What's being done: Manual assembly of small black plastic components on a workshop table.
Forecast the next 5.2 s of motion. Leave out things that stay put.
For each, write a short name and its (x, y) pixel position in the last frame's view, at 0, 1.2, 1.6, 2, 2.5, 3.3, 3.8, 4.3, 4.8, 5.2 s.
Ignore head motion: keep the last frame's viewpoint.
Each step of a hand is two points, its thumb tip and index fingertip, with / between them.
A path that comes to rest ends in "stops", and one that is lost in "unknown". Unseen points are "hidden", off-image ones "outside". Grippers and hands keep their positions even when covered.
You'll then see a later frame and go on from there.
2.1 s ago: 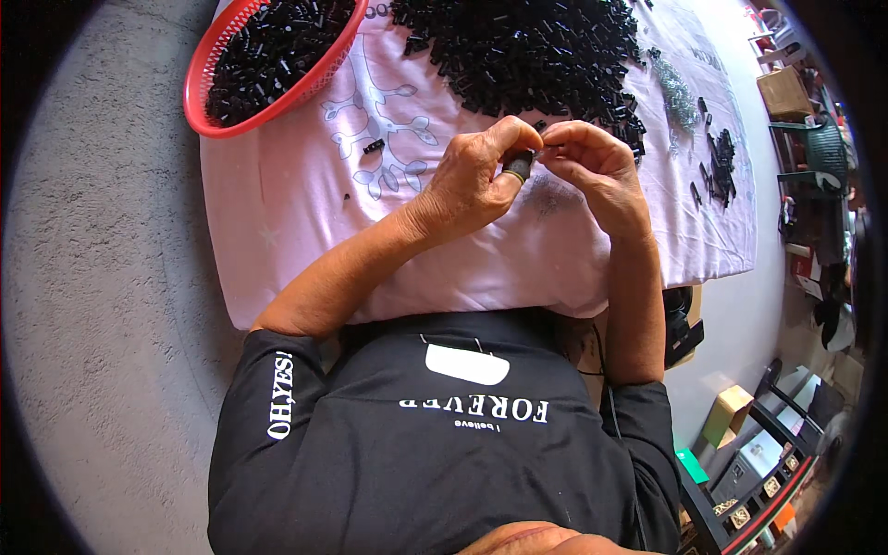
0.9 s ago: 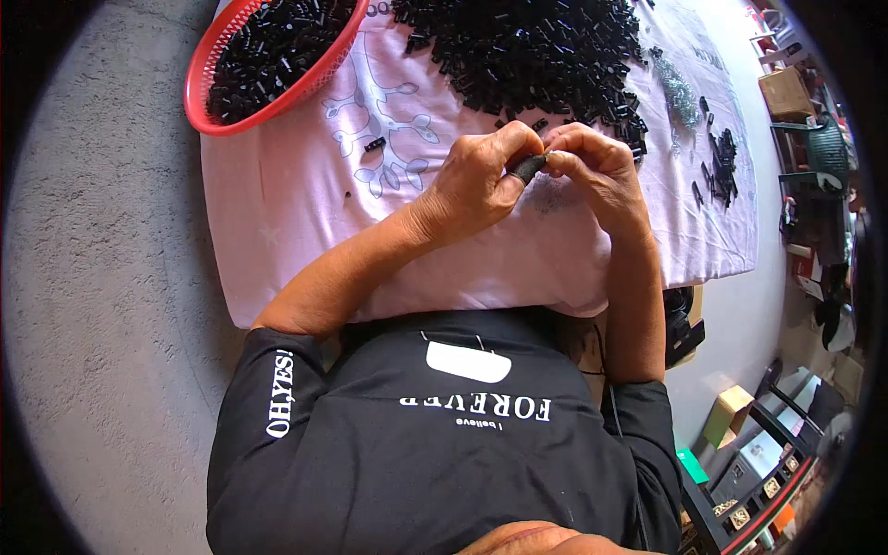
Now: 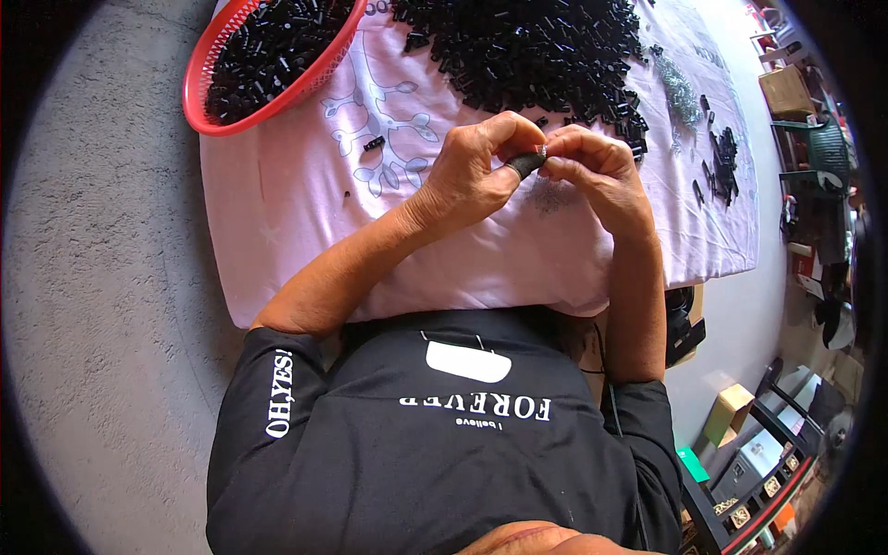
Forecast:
left hand: (524, 164)/(540, 145) (523, 163)/(539, 148) (518, 160)/(527, 149) (518, 150)/(525, 146) (515, 157)/(531, 145) (513, 154)/(527, 144) (511, 155)/(515, 149) (510, 157)/(526, 142) (514, 162)/(531, 147) (514, 151)/(512, 144)

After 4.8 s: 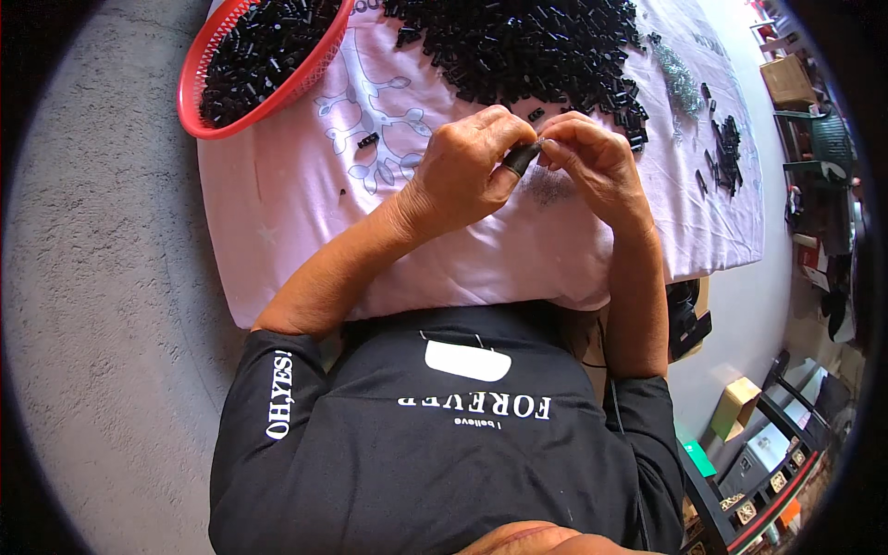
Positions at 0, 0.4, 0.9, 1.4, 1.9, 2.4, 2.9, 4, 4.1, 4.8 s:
left hand: (511, 155)/(528, 139) (510, 143)/(508, 137) (501, 133)/(506, 125) (510, 149)/(529, 134) (512, 156)/(532, 141) (510, 149)/(523, 136) (484, 135)/(511, 116) (495, 143)/(524, 127) (497, 142)/(525, 126) (526, 148)/(535, 134)
right hand: (542, 149)/(540, 145) (539, 154)/(539, 149) (545, 149)/(540, 139) (567, 133)/(553, 128) (561, 134)/(547, 128) (553, 144)/(541, 137) (566, 131)/(553, 120) (576, 130)/(561, 119) (576, 130)/(561, 120) (569, 135)/(552, 125)

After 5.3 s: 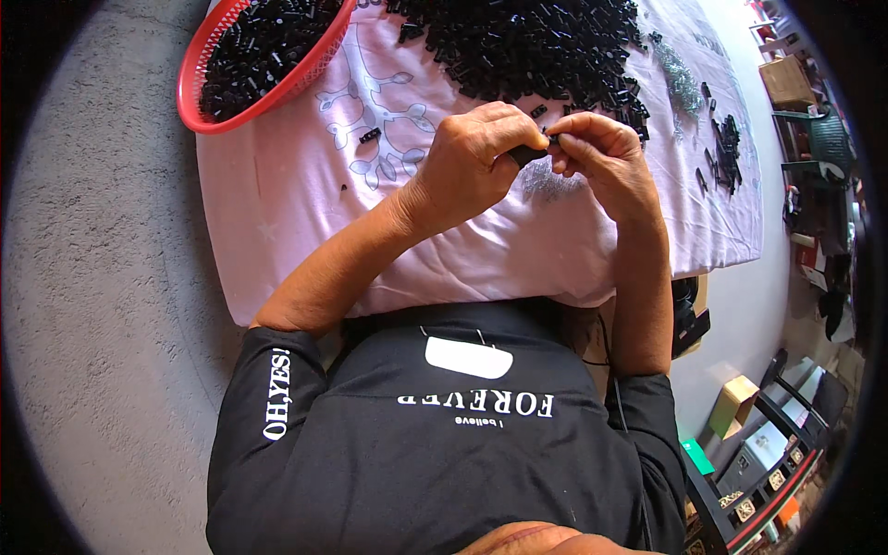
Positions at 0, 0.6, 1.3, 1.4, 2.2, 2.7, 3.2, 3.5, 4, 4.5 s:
small black plastic housing: (554, 140) (551, 149) (547, 157) (549, 158) (442, 124) (388, 112) stops
small black plastic insert: hidden hidden hidden hidden (514, 122) (514, 122) (521, 125) (525, 127) (532, 131) hidden
left hand: (511, 147)/(537, 139) (522, 157)/(547, 134) (523, 166)/(555, 144) (521, 166)/(557, 145) (406, 102)/(426, 82) (473, 121)/(502, 105) (494, 140)/(519, 124) (488, 139)/(512, 123) (502, 142)/(529, 123) (500, 136)/(536, 112)
right hand: (564, 137)/(549, 129) (561, 141)/(548, 133) (556, 151)/(553, 137) (557, 152)/(558, 142) (573, 121)/(564, 108) (557, 132)/(554, 118) (559, 131)/(556, 121) (562, 126)/(554, 116) (562, 131)/(555, 120) (568, 125)/(558, 117)

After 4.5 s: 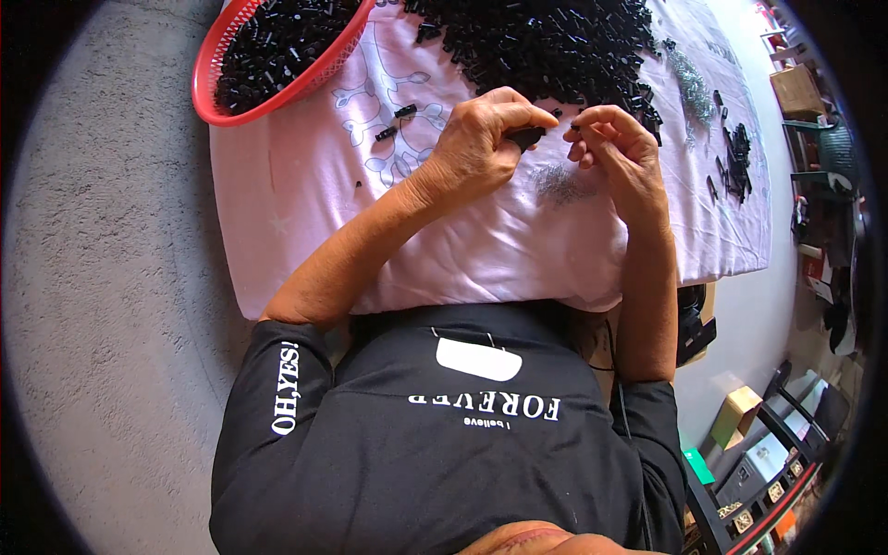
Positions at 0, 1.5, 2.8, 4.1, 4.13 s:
small black plastic piece: (576, 128) (566, 138) (555, 162) (563, 141) (563, 141)
left hand: (515, 138)/(551, 116) (516, 142)/(537, 129) (546, 152)/(557, 133) (522, 136)/(543, 120) (525, 137)/(544, 120)
right hand: (582, 130)/(573, 121) (571, 144)/(563, 128) (566, 161)/(554, 134) (576, 142)/(564, 134) (576, 142)/(564, 134)

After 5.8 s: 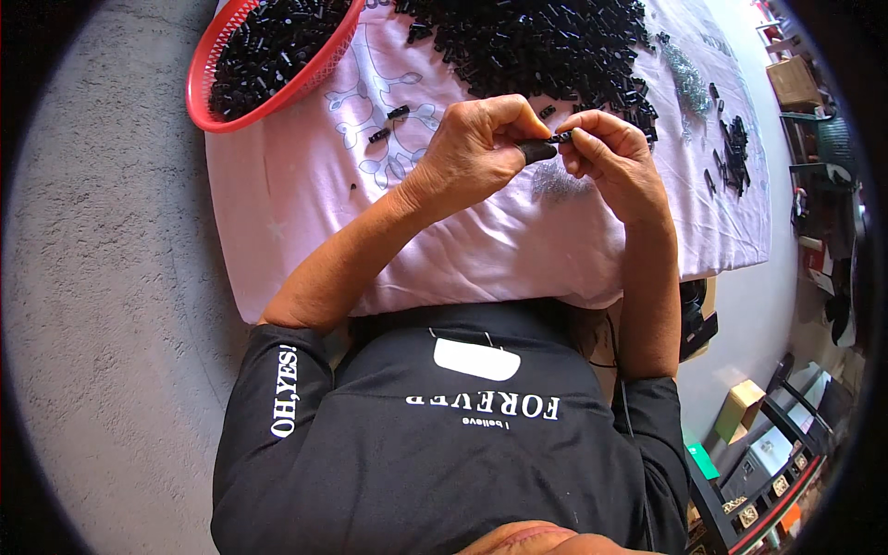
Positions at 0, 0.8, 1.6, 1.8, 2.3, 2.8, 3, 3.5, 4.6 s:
small black plastic piece: (562, 137) (559, 143) (563, 140) (568, 138) (560, 140) (560, 145) (558, 147) (551, 153) hidden
left hand: (521, 152)/(540, 140) (517, 151)/(538, 144) (528, 152)/(541, 145) (528, 154)/(544, 142) (523, 152)/(540, 143) (522, 153)/(542, 145) (531, 157)/(541, 144) (530, 166)/(560, 139) (425, 97)/(439, 76)
right hand: (576, 132)/(559, 129) (570, 137)/(555, 134) (576, 137)/(560, 130) (581, 135)/(565, 127) (573, 136)/(558, 130) (569, 140)/(554, 134) (568, 142)/(551, 133) (560, 146)/(549, 119) (581, 119)/(573, 108)

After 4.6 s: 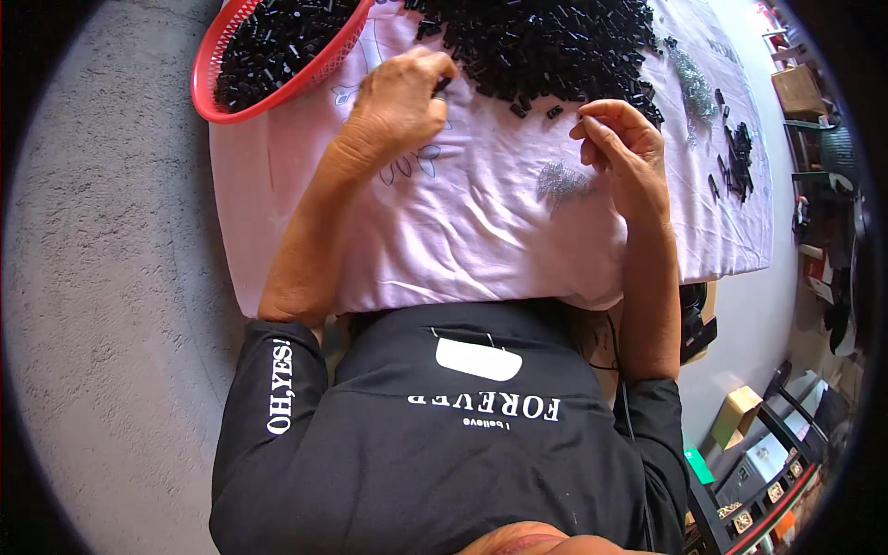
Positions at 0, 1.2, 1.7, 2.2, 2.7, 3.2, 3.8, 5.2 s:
small black plastic housing: (554, 111) (554, 111) (564, 116) (574, 122) (583, 127) (583, 122) (563, 134) (575, 123)
small black plastic piece: hidden hidden (490, 117) (546, 137) hidden hidden hidden (513, 121)
left hand: (433, 93)/(447, 73) (445, 101)/(463, 85) (466, 115)/(486, 102) (510, 140)/(535, 127) (529, 148)/(550, 133) (519, 171)/(550, 159) (529, 132)/(545, 121) (470, 103)/(500, 79)
right hand: (588, 120)/(581, 109) (586, 116)/(577, 103) (581, 120)/(572, 100) (560, 143)/(558, 127) (594, 125)/(583, 114) (594, 122)/(585, 108) (575, 135)/(564, 124) (587, 127)/(572, 114)

